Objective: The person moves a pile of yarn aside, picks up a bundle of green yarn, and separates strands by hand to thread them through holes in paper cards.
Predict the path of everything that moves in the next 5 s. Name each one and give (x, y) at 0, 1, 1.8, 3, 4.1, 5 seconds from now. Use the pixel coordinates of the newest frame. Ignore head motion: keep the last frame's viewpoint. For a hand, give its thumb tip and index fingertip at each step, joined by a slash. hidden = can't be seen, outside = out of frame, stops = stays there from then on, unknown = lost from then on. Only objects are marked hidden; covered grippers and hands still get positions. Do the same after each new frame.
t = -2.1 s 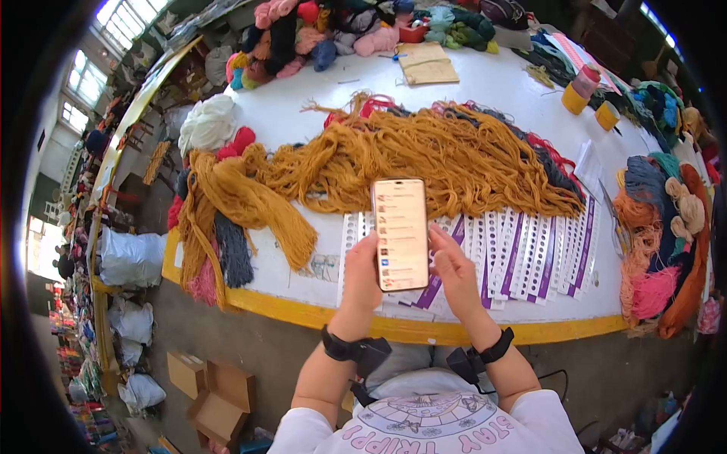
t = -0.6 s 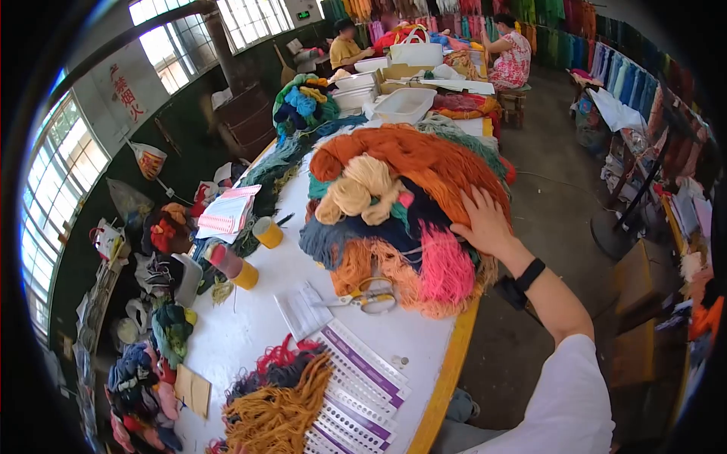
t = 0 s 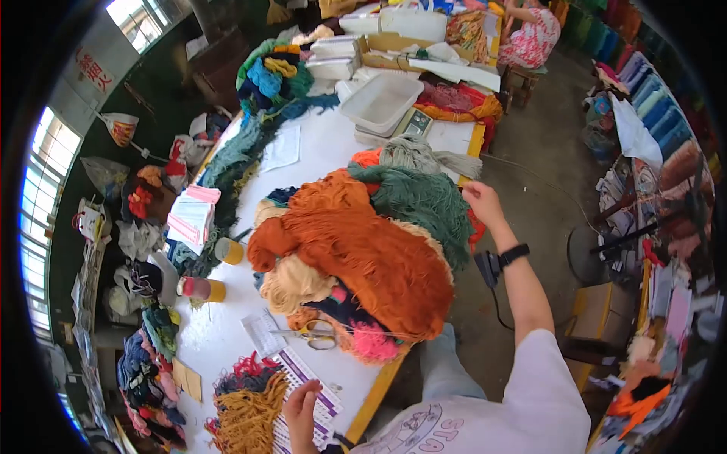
small green yarn skein: (418, 202) (421, 224) (355, 271) (273, 415) (272, 443) (317, 448)
large green yarn skein: hidden (406, 177) (429, 189) (258, 397) (276, 420) (339, 391)
left hand: (314, 398)/(313, 383) (387, 318)/(378, 294) (335, 268)/(331, 266) (259, 430)/(255, 417) (254, 453)/(257, 445) outside
right hand: (463, 193)/(462, 186) (442, 224)/(437, 203) (390, 200)/(384, 193) (264, 395)/(259, 377) (287, 426)/(279, 415) (328, 452)/(319, 439)

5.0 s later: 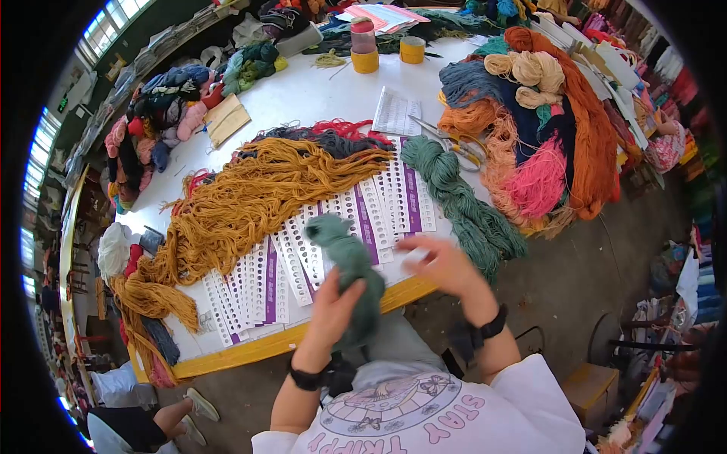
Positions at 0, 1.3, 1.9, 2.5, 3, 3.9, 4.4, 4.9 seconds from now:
small green yarn skein: (352, 272) (333, 292) (273, 338) (273, 330) (276, 320) (309, 334) (264, 358) (223, 382)
large green yarn skein: (463, 207) (463, 207) (463, 207) (463, 207) (463, 207) (463, 207) (463, 207) (476, 190)
left hand: (362, 283)/(360, 267) (327, 312)/(309, 283) (268, 338)/(263, 336) (261, 327)/(258, 332) (255, 314)/(257, 317) (289, 360)/(263, 316) (200, 373)/(234, 366) (132, 409)/(132, 396)
right hand: (403, 268)/(401, 241) (350, 319)/(346, 302) (287, 344)/(275, 327) (288, 332)/(280, 318) (301, 326)/(296, 315) (315, 325)/(290, 298) (326, 276)/(319, 240) (461, 172)/(466, 150)

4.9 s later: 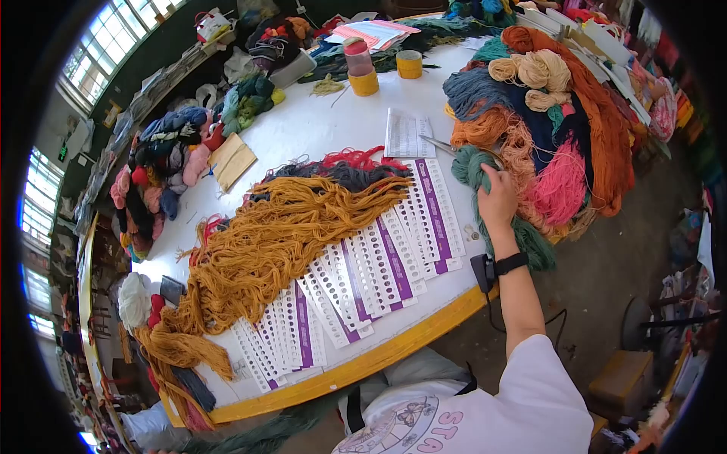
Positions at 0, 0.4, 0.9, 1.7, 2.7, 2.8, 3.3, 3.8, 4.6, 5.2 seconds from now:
small green yarn skein: (267, 431) (272, 385) (275, 368) stops
left hand: outside/(175, 453) (253, 365)/(258, 357) (263, 344)/(269, 340) (271, 346)/(274, 343) (280, 339)/(281, 337) stops
right hand: (483, 190)/(486, 167) (464, 195)/(464, 177) (463, 193)/(463, 176) (433, 262)/(433, 228) unknown

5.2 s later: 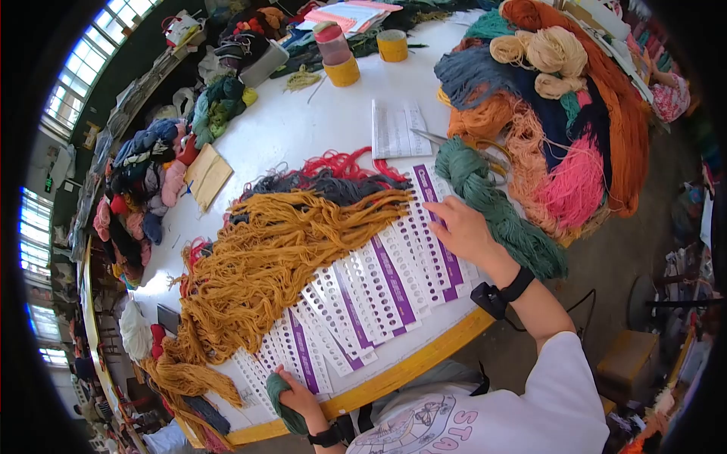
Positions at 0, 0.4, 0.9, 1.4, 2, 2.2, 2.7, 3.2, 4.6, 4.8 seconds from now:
small green yarn skein: (283, 401) (281, 397) (282, 395) (281, 397) (282, 397) (283, 397) (282, 401) (284, 418) (238, 453) (275, 426)
white and purple punched card: hidden hidden hidden hidden hidden hidden hidden hidden (241, 435) (252, 394)
left hand: (282, 373)/(283, 369) (281, 372)/(283, 368) (281, 372)/(282, 369) (281, 372)/(282, 370) (282, 372)/(283, 369) (283, 372)/(283, 369) (282, 373)/(282, 369) (286, 401)/(289, 397) (245, 442)/(248, 438) (290, 410)/(278, 399)
right hand: (436, 225)/(432, 210) (437, 217)/(428, 208) (436, 215)/(429, 206) (437, 217)/(430, 208) (437, 216)/(430, 209) (437, 217)/(430, 210) (437, 219)/(432, 213) (429, 280)/(430, 247) (263, 397)/(257, 388) (254, 385)/(254, 374)

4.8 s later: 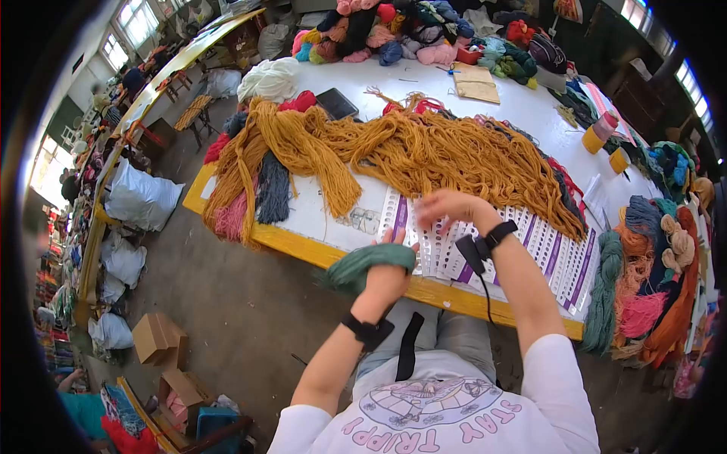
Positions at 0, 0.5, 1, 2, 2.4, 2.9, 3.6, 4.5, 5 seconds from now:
small green yarn skein: (369, 262) (330, 264) (322, 255) (438, 287) (437, 280) stops
white and purple punched card: (393, 219) (396, 245) stops
left hand: (413, 264)/(417, 245) (312, 230)/(331, 226) (302, 216)/(327, 208) (447, 255)/(466, 256) (460, 260)/(468, 253) (463, 255)/(469, 251) (434, 239)/(456, 248) (435, 240)/(462, 247) (445, 242)/(469, 251)
right hand: (424, 215)/(416, 210) (427, 210)/(425, 199) (425, 263)/(418, 253) (487, 264)/(473, 264) (478, 265)/(467, 266) (475, 266)/(466, 263) (476, 261)/(465, 262) (460, 266)/(452, 262) (462, 270)/(454, 265)

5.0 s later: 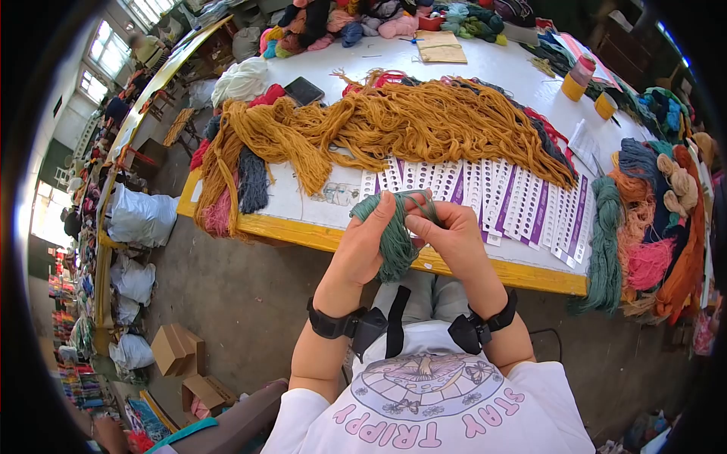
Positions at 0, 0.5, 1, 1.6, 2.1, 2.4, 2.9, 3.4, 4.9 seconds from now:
small green yarn skein: (390, 233) (388, 232) (306, 266) (256, 227) (316, 201) (326, 198) (328, 186) (318, 183) (312, 182)
thin bunch of green yarn strands: (423, 204) (424, 205) (487, 202) (499, 143) (444, 168) (441, 170) (440, 166) (441, 166) (350, 171)
left hand: (382, 190)/(418, 199) (387, 193)/(414, 202) (210, 261)/(212, 250) (312, 182)/(324, 181) (363, 173)/(359, 175) (364, 173)/(359, 174) (366, 168)/(370, 173) (339, 158)/(344, 161) (334, 169)/(328, 169)
right hand: (411, 218)/(405, 215) (411, 213)/(405, 214) (594, 135)/(595, 146) (410, 110)/(407, 121) (373, 170)/(372, 171) (375, 168)/(377, 168) (372, 168)/(375, 165) (374, 173)/(377, 169) (377, 169)/(376, 159)

